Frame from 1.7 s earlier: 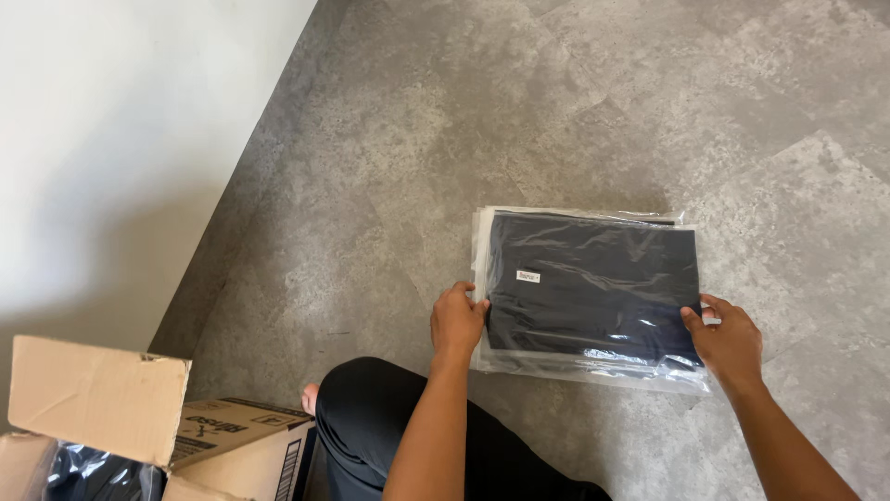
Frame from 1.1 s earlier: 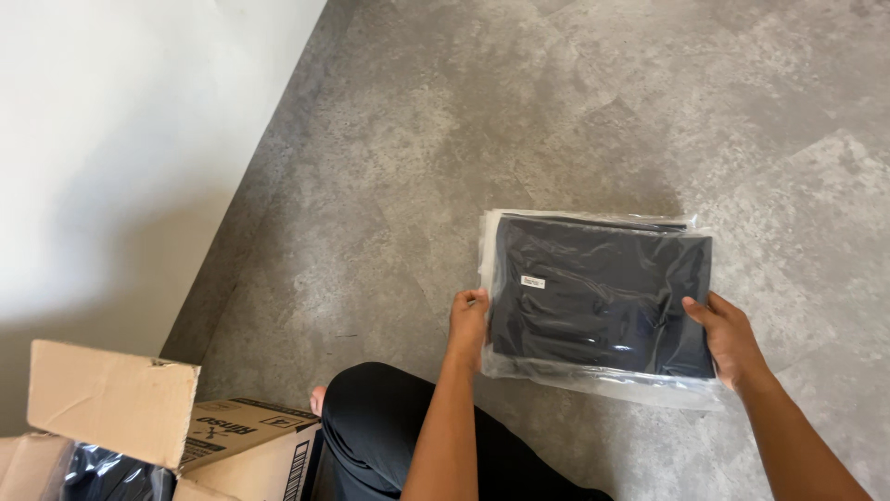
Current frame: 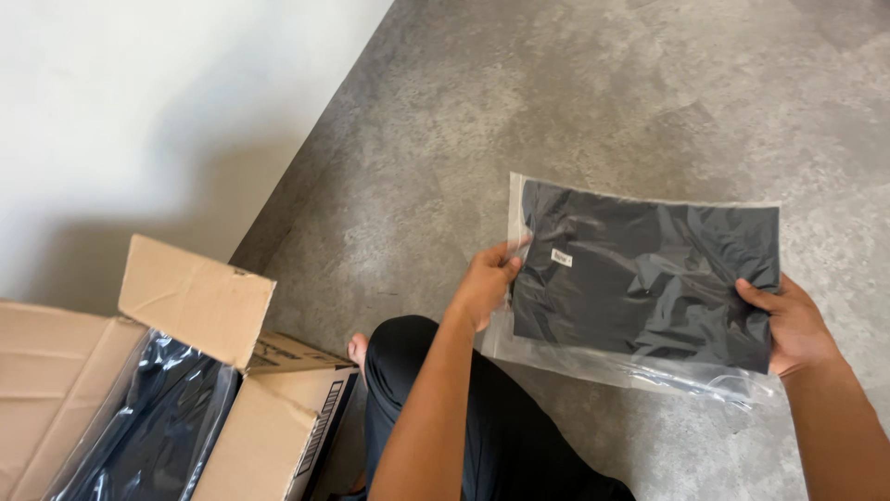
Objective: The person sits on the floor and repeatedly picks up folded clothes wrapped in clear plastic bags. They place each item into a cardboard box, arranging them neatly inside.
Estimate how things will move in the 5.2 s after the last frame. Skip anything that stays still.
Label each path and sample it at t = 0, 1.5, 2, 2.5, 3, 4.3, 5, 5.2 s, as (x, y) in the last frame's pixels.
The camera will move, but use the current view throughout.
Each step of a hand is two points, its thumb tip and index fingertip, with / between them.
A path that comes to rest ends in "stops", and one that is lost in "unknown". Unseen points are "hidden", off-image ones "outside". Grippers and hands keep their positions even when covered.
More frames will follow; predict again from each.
navy folded garment in clear plastic bag: (642, 284) (120, 417) (132, 454) (119, 486) (136, 465) (193, 437) (145, 471) (156, 461)
left hand: (517, 258)/(530, 238) outside outside outside outside outside/(103, 493) outside outside
right hand: (737, 283)/(733, 269) (140, 334)/(81, 310) (132, 374)/(69, 339) (197, 493)/(143, 492) (148, 483)/(178, 472) (260, 411)/(183, 394) (184, 474)/(153, 480) (202, 476)/(195, 487)

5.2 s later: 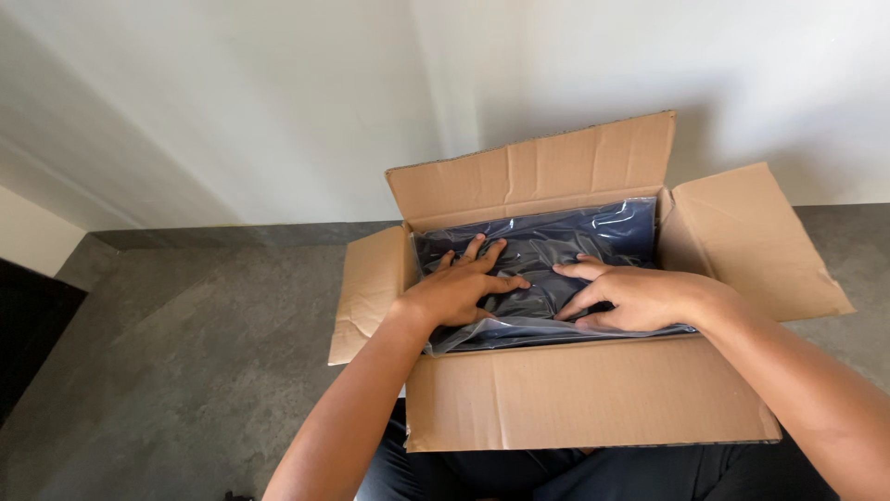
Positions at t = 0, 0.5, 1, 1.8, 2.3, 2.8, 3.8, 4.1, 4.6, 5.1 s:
navy folded garment in clear plastic bag: (540, 276) (539, 277) (542, 278) (553, 278) (622, 266) stops
left hand: (494, 324)/(521, 285) (495, 342)/(510, 332) (468, 314)/(477, 280) (528, 292)/(526, 275) (646, 307)/(618, 276) outside outside outside outside outside
right hand: (582, 328)/(557, 322) (637, 339)/(621, 335) (668, 292)/(658, 301) (711, 280)/(690, 280) (798, 337)/(781, 316) outside outside outside outside outside

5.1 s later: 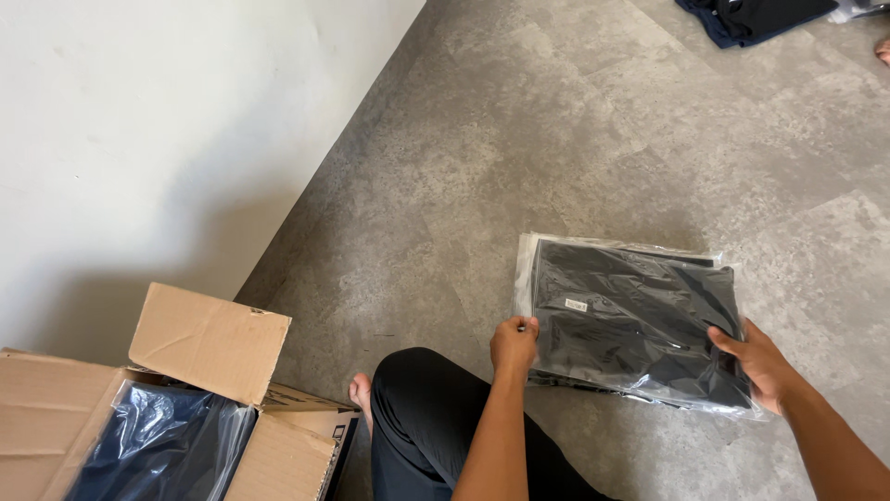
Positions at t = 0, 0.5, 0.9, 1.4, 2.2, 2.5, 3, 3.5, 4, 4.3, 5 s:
black folded garment in clear plastic bag: (633, 324) (635, 326) (637, 333) (633, 339) (637, 331) (617, 334) (537, 280) (251, 359) outside outside outside
left hand: (533, 317)/(536, 335) (538, 309)/(539, 315) (536, 300)/(549, 317) (530, 313)/(523, 307) (589, 299)/(598, 266) (579, 290)/(597, 262) (428, 274)/(427, 222) (75, 452)/(56, 391) outside outside outside
right hand: (708, 327)/(707, 323) (717, 334)/(713, 319) (719, 334)/(709, 323) (717, 329)/(728, 325) (694, 332)/(673, 309) (656, 341)/(636, 345) (624, 266)/(620, 248) (420, 226)/(411, 206) (172, 386)/(146, 369) (163, 423)/(103, 353) (233, 492)/(169, 468)

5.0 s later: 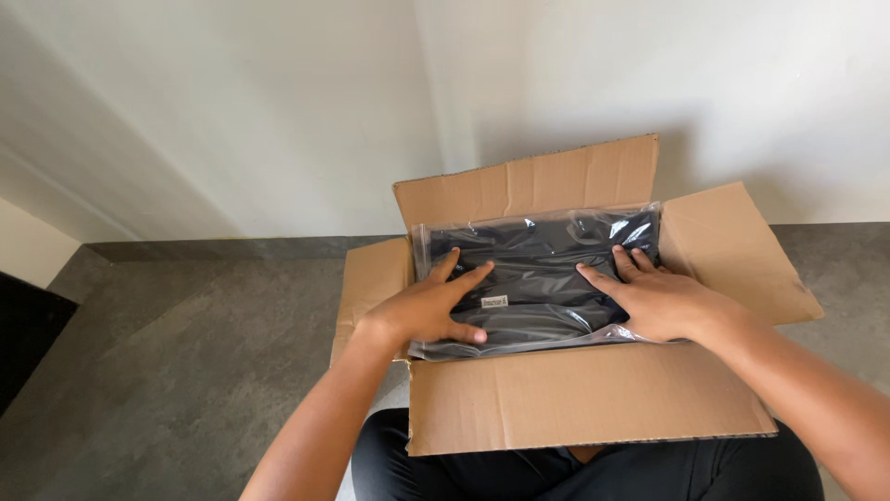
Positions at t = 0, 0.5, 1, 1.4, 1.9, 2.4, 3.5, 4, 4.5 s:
black folded garment in clear plastic bag: (542, 283) (539, 289) (540, 298) (541, 295) (542, 286) (544, 285) (528, 259) stops
left hand: (485, 346)/(488, 269) (482, 351)/(503, 263) (475, 349)/(501, 256) (480, 348)/(501, 257) (467, 345)/(499, 318) (461, 311)/(465, 293) (636, 344)/(637, 295) outside outside
right hand: (602, 331)/(586, 272) (616, 346)/(569, 254) (607, 349)/(564, 259) (611, 345)/(565, 257) (617, 333)/(575, 303) (614, 304)/(594, 293) (753, 330)/(738, 314) outside outside

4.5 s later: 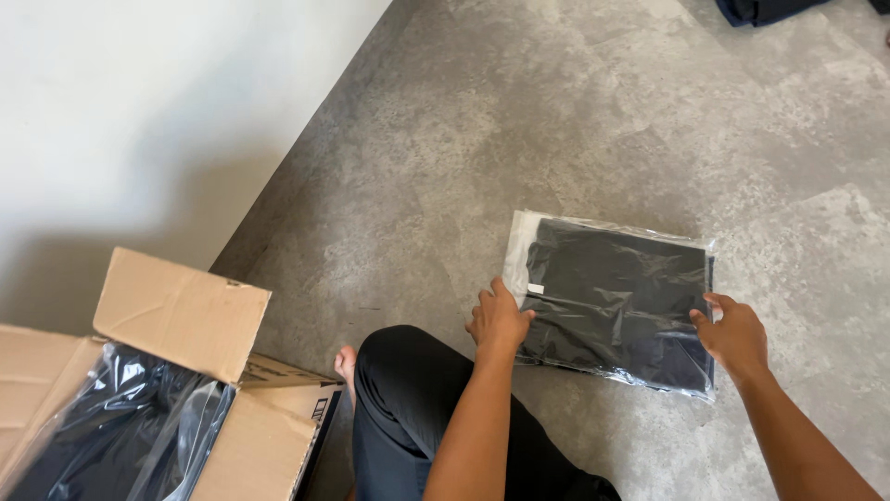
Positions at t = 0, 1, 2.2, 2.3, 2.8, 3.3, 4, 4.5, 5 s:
black folded garment in clear plastic bag: (615, 303) (615, 310) (617, 313) (618, 315) (624, 303) (571, 267) (320, 312) (81, 427) (147, 431)
left hand: (531, 311)/(496, 280) (537, 291)/(521, 288) (528, 300)/(524, 283) (526, 300)/(527, 276) (528, 292)/(529, 256) (459, 276)/(453, 229) (161, 414)/(116, 345) outside outside
right hand: (696, 311)/(708, 296) (703, 319)/(717, 319) (688, 324)/(687, 299) (689, 324)/(693, 294) (707, 318)/(708, 279) (658, 262)/(646, 210) (454, 218)/(410, 153) (183, 245)/(136, 201) (200, 311)/(138, 255)

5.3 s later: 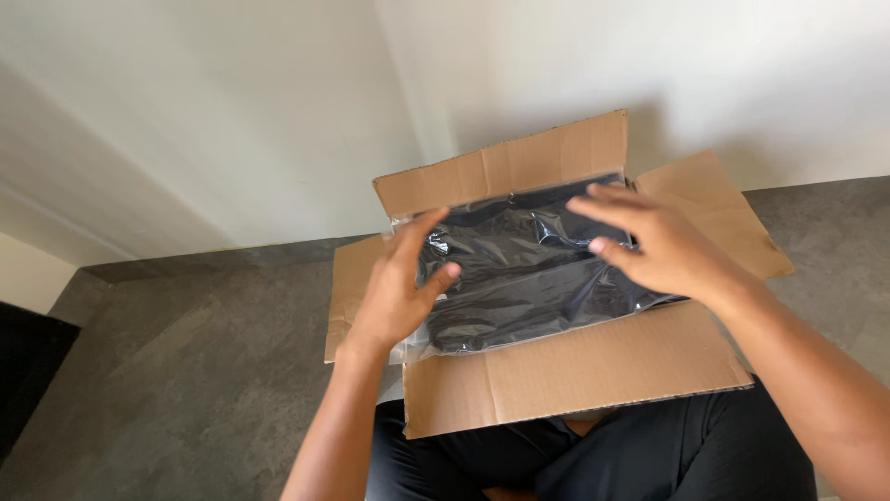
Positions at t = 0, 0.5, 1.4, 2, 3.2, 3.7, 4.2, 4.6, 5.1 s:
black folded garment in clear plastic bag: (526, 270) (522, 261) (518, 268) (518, 270) (494, 262) (507, 252) stops
left hand: (458, 270)/(444, 210) (452, 314)/(474, 239) (466, 329)/(468, 256) (471, 327)/(483, 319) (480, 292)/(481, 280) (778, 440)/(787, 344) outside outside outside
right hand: (595, 245)/(567, 204) (574, 316)/(555, 230) (572, 324)/(548, 233) (569, 310)/(541, 306) (530, 278)/(523, 263) (817, 316)/(812, 283) outside outside outside

